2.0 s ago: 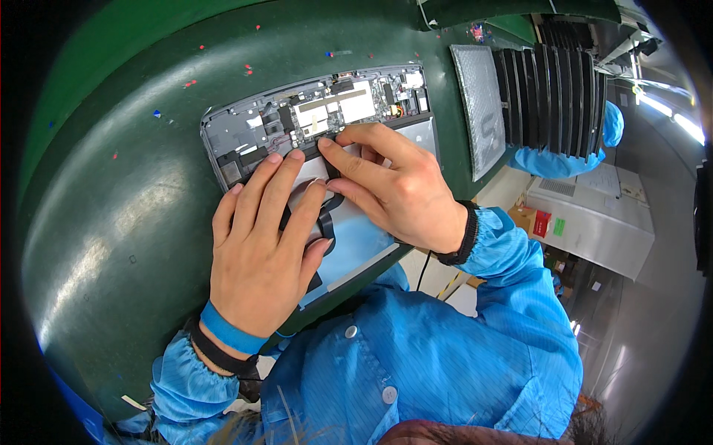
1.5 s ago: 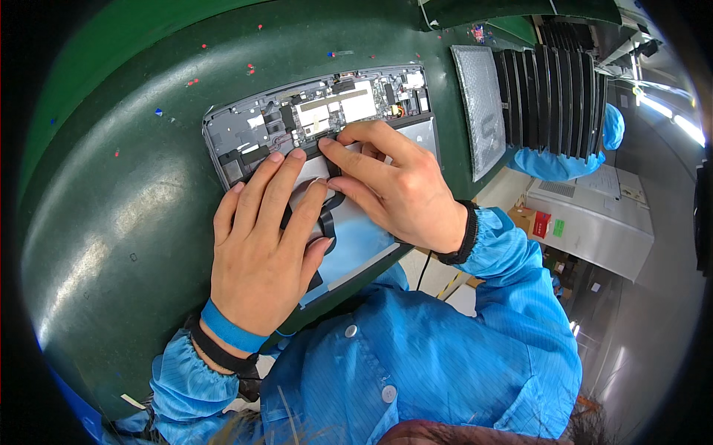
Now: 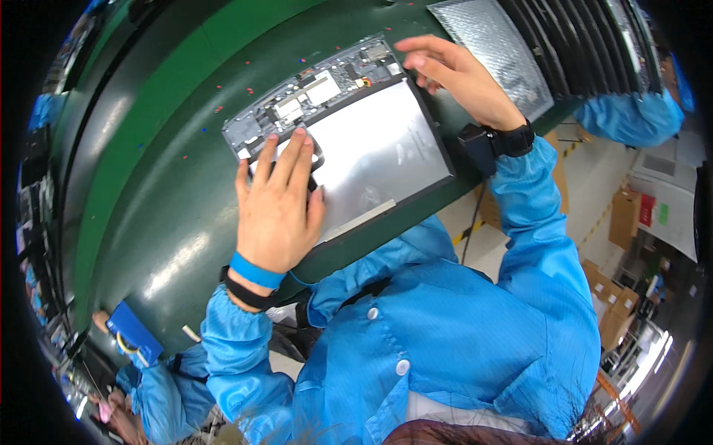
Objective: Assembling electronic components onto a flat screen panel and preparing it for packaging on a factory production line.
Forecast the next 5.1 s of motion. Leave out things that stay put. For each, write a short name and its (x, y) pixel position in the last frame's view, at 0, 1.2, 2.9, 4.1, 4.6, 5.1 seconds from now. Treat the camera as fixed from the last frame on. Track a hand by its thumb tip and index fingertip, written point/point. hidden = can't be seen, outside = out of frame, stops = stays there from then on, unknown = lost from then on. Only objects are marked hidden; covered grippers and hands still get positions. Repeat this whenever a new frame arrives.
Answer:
right hand: (408, 63)/(393, 52) (395, 96)/(391, 79) stops

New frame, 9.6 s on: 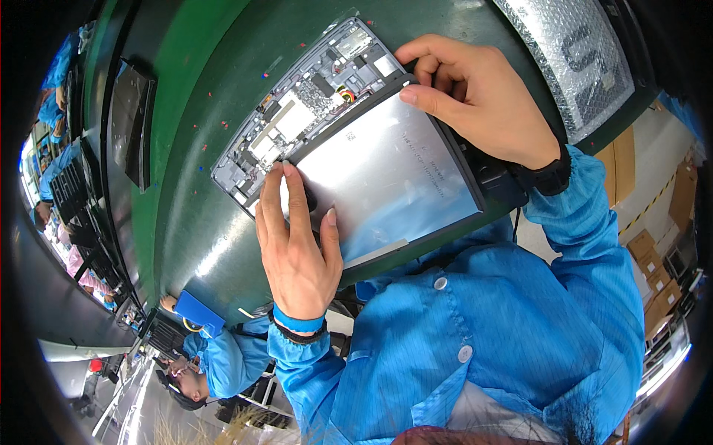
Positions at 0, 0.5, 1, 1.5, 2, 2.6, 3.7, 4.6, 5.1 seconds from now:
flat screen panel with circuit board: (349, 148) (347, 149) (334, 163) (334, 163) (334, 163) (334, 163) (334, 163) (334, 163) (336, 155)
left hand: (319, 212)/(290, 164) (317, 216)/(289, 162) (324, 216)/(299, 168) (319, 217)/(301, 170) (329, 220)/(313, 179) (327, 215)/(314, 177) (328, 216)/(310, 173) (292, 237)/(254, 203) (266, 212)/(258, 176)
right hand: (404, 94)/(401, 68) (418, 91)/(411, 55) (343, 189)/(295, 161) (348, 183)/(298, 155) (356, 178)/(302, 150) (358, 178)/(301, 152) (351, 170)/(294, 154) (380, 105)/(366, 65) (436, 126)/(423, 63)

